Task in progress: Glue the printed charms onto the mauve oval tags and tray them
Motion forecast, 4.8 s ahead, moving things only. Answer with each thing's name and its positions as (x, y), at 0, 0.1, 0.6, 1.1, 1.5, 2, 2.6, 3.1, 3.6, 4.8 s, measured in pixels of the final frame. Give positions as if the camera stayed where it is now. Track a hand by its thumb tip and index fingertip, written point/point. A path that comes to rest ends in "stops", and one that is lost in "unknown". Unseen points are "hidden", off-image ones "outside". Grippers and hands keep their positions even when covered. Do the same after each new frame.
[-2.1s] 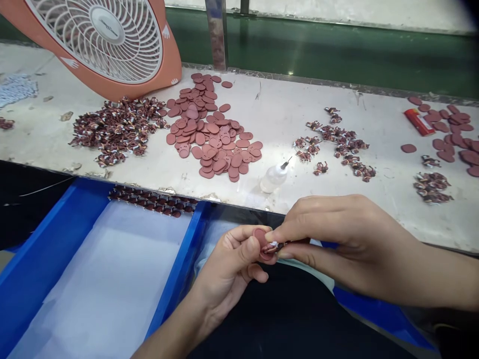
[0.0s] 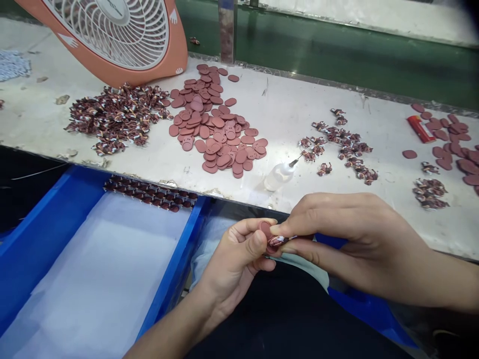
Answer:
clear needle-tip glue bottle: (278, 177) (278, 177) (278, 177) (278, 177) (278, 177) (278, 177) (278, 177) (278, 177) (278, 177) (300, 200)
mauve oval tag: (267, 236) (266, 236) (266, 231) (250, 230) (249, 215) (218, 205) (175, 216) (179, 212) hidden hidden
small brown and white printed charm: (278, 240) (278, 240) (276, 233) (257, 231) (256, 222) (208, 219) (167, 221) (171, 215) hidden hidden
left hand: (271, 231)/(272, 231) (271, 230)/(272, 229) (265, 229)/(272, 223) (241, 223)/(258, 228) (229, 213)/(255, 214) (218, 216)/(217, 222) (176, 216)/(174, 218) (181, 212)/(177, 215) (202, 185)/(199, 175) (278, 236)/(280, 247)
right hand: (289, 242)/(274, 243) (289, 239)/(274, 243) (284, 252)/(265, 222) (264, 239)/(250, 224) (260, 227)/(249, 216) (222, 224)/(215, 215) (250, 236)/(243, 234) (253, 232)/(244, 230) (279, 195)/(300, 166) (276, 230)/(276, 211)

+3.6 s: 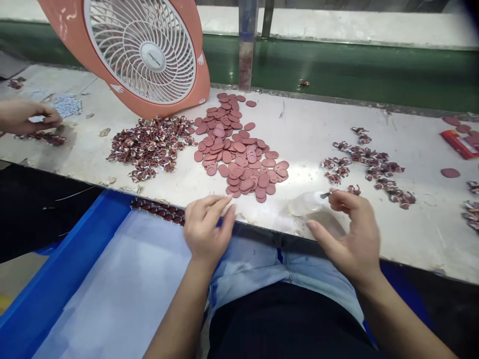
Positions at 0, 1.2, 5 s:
clear needle-tip glue bottle: (308, 204) (342, 239) hidden
mauve oval tag: hidden (322, 286) (297, 264)
left hand: (227, 209)/(225, 199) (321, 279)/(319, 287) (301, 272)/(293, 246)
right hand: (308, 221)/(330, 193) (318, 270)/(313, 246) unknown

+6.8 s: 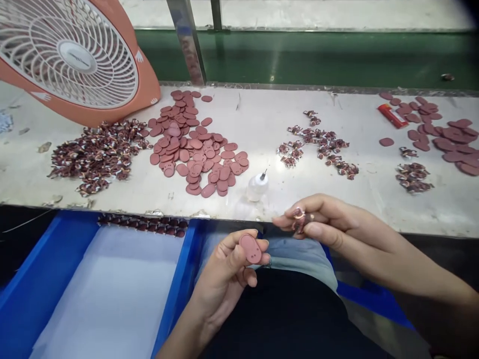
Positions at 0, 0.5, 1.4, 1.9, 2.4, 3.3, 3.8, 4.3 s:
mauve oval tag: (251, 249) (253, 255) (251, 252) (249, 252) (246, 260) (243, 252) (240, 251) (238, 253)
small brown and white printed charm: (300, 220) (263, 249) (259, 251) (257, 252) (261, 273) (252, 258) (246, 254) (243, 256)
left hand: (248, 242)/(254, 234) (250, 248)/(261, 244) (250, 244)/(260, 245) (248, 244)/(255, 243) (249, 261)/(253, 248) (244, 247)/(250, 240) (240, 244)/(249, 241) (233, 250)/(246, 244)
right hand: (304, 227)/(286, 217) (269, 252)/(252, 249) (266, 254)/(259, 261) (266, 252)/(258, 263) (273, 267)/(257, 272) (262, 254)/(247, 260) (255, 255)/(244, 259) (251, 269)/(233, 257)

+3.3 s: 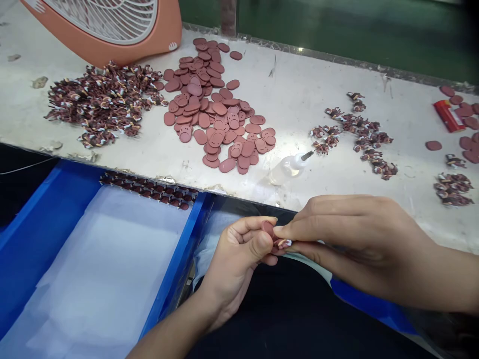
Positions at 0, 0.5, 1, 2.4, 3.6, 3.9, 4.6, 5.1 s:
clear needle-tip glue bottle: (287, 170) (287, 170) (287, 170) (287, 170) (287, 170) (287, 170) (290, 171) (301, 208)
mauve oval tag: (270, 235) (263, 233) (263, 235) (241, 205) (190, 212) hidden hidden hidden
small brown and white printed charm: (283, 243) (274, 237) (272, 239) (229, 220) (183, 218) hidden hidden hidden
mauve oval tag: hidden hidden hidden hidden hidden hidden (233, 190) (270, 244)
left hand: (276, 230)/(276, 223) (269, 226)/(271, 224) (261, 231)/(270, 227) (242, 222)/(234, 222) (191, 213)/(187, 213) (191, 210)/(188, 211) (232, 202)/(234, 187) (268, 245)/(273, 242)
right hand: (295, 240)/(279, 244) (283, 240)/(272, 243) (283, 255)/(263, 239) (245, 225)/(239, 215) (278, 233)/(273, 230) (283, 230)/(278, 225) (278, 182)/(284, 165) (271, 238)/(276, 215)

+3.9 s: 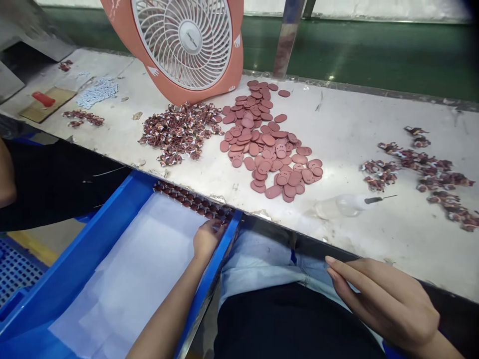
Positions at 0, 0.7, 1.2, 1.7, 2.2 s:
clear needle-tip glue bottle: (341, 206) (347, 206) (376, 254) (383, 252) outside
mauve oval tag: hidden (279, 215) (332, 285) (308, 261) (322, 261)
left hand: (224, 224)/(220, 224) (276, 227)/(282, 213) (333, 286)/(331, 282) (300, 254)/(314, 250) (319, 263)/(321, 247)
right hand: (333, 267)/(331, 262) (331, 216)/(337, 198) (335, 279)/(337, 254) (369, 266)/(377, 235) outside/(445, 250)

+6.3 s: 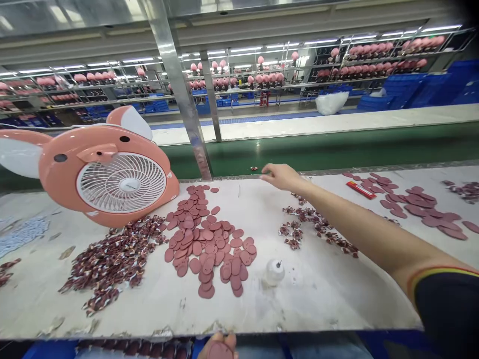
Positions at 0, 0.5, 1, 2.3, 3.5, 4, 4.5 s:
small brown and white printed charm: (254, 169) (267, 171) (337, 261) outside outside outside outside
right hand: (261, 178)/(263, 175) (259, 165)/(261, 164) (335, 258)/(323, 247) outside outside outside outside

